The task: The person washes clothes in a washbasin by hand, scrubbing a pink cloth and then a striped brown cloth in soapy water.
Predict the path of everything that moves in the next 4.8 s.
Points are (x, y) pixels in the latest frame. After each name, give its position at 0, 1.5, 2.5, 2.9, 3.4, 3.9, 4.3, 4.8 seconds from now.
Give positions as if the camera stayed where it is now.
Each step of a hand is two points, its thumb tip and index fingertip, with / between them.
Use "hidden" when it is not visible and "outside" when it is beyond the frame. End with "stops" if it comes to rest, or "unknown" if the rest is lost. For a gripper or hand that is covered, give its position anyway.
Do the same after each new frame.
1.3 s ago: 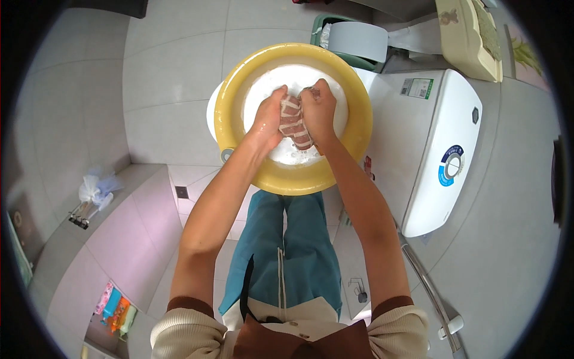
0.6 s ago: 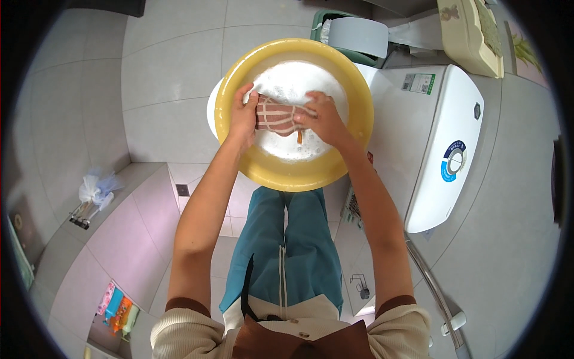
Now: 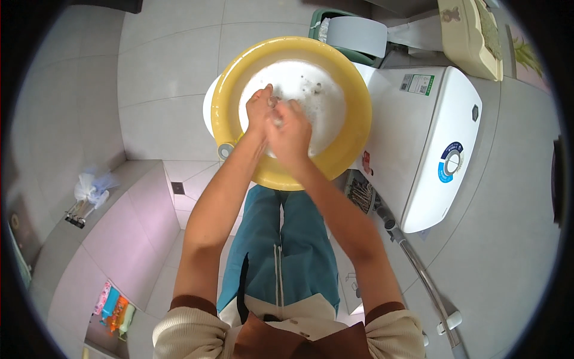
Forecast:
brown striped cloth with grey cuff: (276, 109) (287, 130) (290, 109) (296, 117) (283, 100) (301, 120) (300, 120) (292, 116)
left hand: (275, 90)/(280, 96) (288, 91)/(302, 102) (273, 83)/(269, 70) (281, 111)/(269, 87) (273, 99)/(278, 97) (290, 114)/(279, 87) (289, 140)/(292, 116) (285, 93)/(288, 100)
right hand: (278, 107)/(284, 107) (284, 104)/(279, 97) (309, 109)/(300, 103) (318, 112)/(312, 104) (294, 123)/(297, 107) (322, 106)/(333, 104) (305, 131)/(307, 109) (304, 110)/(304, 102)

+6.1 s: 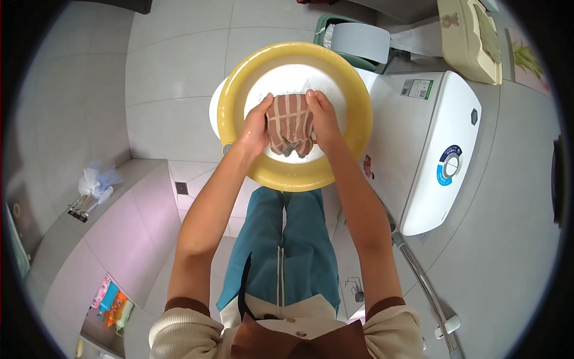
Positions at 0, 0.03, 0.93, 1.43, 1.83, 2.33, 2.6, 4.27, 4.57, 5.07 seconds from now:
brown striped cloth with grey cuff: (290, 121) (288, 123) (293, 139) (293, 126) (294, 120) (270, 123) (288, 142) (275, 119) (286, 113) (293, 117)
left hand: (276, 94)/(287, 100) (272, 95)/(282, 100) (286, 93)/(294, 101) (275, 86)/(292, 100) (280, 112)/(283, 110) (271, 93)/(275, 106) (284, 95)/(287, 104) (268, 101)/(281, 104) (272, 99)/(289, 99) (278, 96)/(280, 106)
right hand: (308, 93)/(303, 101) (309, 94)/(302, 102) (292, 88)/(294, 99) (316, 94)/(307, 104) (323, 104)/(323, 93) (279, 120)/(287, 122) (289, 91)/(289, 105) (267, 108)/(270, 92) (289, 90)/(282, 96) (299, 86)/(296, 97)

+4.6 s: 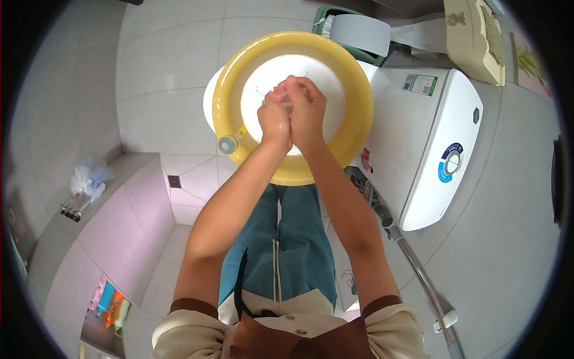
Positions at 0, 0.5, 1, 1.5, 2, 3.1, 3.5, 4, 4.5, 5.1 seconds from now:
brown striped cloth with grey cuff: (286, 104) (292, 108) (281, 111) (289, 101) (286, 112) (291, 106) (284, 111) (284, 108) (320, 129) (314, 127)
left hand: (272, 89)/(289, 90) (278, 87)/(279, 97) (243, 92)/(253, 95) (278, 126)/(281, 105) (270, 124)/(275, 114) (259, 102)/(268, 96) (264, 101)/(268, 99) (262, 100)/(268, 94) (271, 83)/(282, 99) (274, 81)/(281, 86)
right hand: (290, 80)/(283, 86) (299, 77)/(297, 88) (314, 102)/(312, 87) (303, 117)/(301, 96) (302, 122)/(304, 114) (317, 114)/(291, 81) (313, 97)/(311, 93) (307, 92)/(305, 94) (274, 109)/(285, 117) (269, 95)/(275, 102)

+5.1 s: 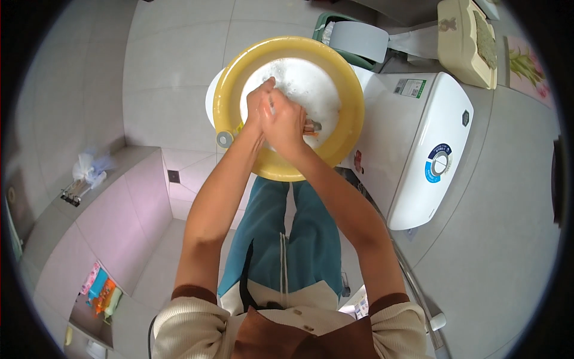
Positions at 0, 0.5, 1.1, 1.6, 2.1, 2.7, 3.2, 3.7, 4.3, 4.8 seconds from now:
brown striped cloth with grey cuff: (309, 127) (291, 109) (288, 108) (295, 114) (295, 121) (284, 101) (292, 120) (295, 110) (298, 118) (287, 102)
left hand: (274, 82)/(280, 87) (276, 89)/(282, 93) (267, 102)/(262, 99) (274, 98)/(275, 111) (274, 93)/(282, 105) (272, 85)/(283, 92) (283, 85)/(296, 96) (307, 135)/(305, 112) (300, 123)/(295, 117) (269, 87)/(273, 87)
right hand: (268, 95)/(274, 102) (301, 101)/(293, 101) (309, 116)/(300, 96) (313, 94)/(302, 108) (316, 91)/(300, 99) (276, 94)/(281, 104) (298, 86)/(299, 99) (288, 99)/(291, 93) (301, 83)/(300, 93) (303, 105)/(307, 99)

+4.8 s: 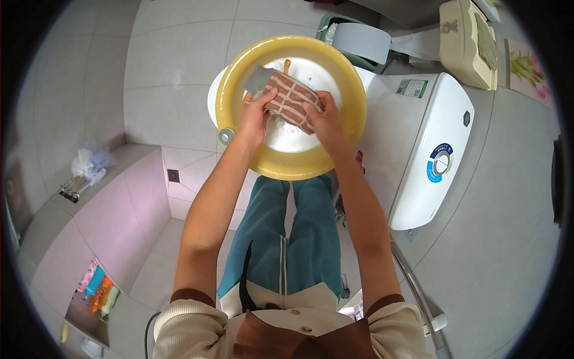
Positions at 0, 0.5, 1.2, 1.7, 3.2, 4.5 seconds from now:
brown striped cloth with grey cuff: (289, 100) (281, 108) (289, 107) (286, 116) (297, 102) (280, 101)
left hand: (271, 83)/(274, 84) (273, 87)/(283, 95) (281, 129)/(285, 109) (280, 101)/(290, 112) (288, 93)/(290, 96) (270, 85)/(285, 93)
right hand: (305, 102)/(309, 96) (288, 92)/(290, 98) (297, 125)/(297, 109) (289, 115)/(295, 101) (306, 84)/(304, 90) (287, 107)/(287, 101)

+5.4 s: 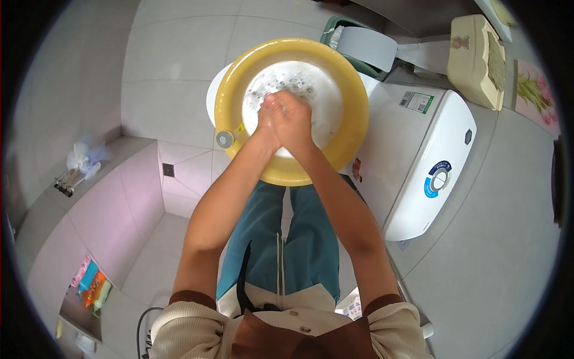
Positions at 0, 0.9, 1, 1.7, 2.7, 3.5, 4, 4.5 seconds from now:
brown striped cloth with grey cuff: (280, 108) (289, 115) (291, 117) (292, 110) (256, 118) (274, 119) (286, 119) (283, 113)
left hand: (276, 95)/(289, 98) (268, 95)/(261, 95) (270, 97)/(261, 96) (277, 123)/(267, 101) (256, 96)/(272, 99) (285, 103)/(291, 104) (269, 97)/(277, 109) (260, 99)/(263, 106)
right hand: (267, 96)/(267, 99) (301, 105)/(301, 105) (307, 102)/(309, 102) (307, 117)/(310, 98) (254, 126)/(265, 118) (280, 93)/(281, 93) (292, 87)/(286, 97) (300, 113)/(310, 102)

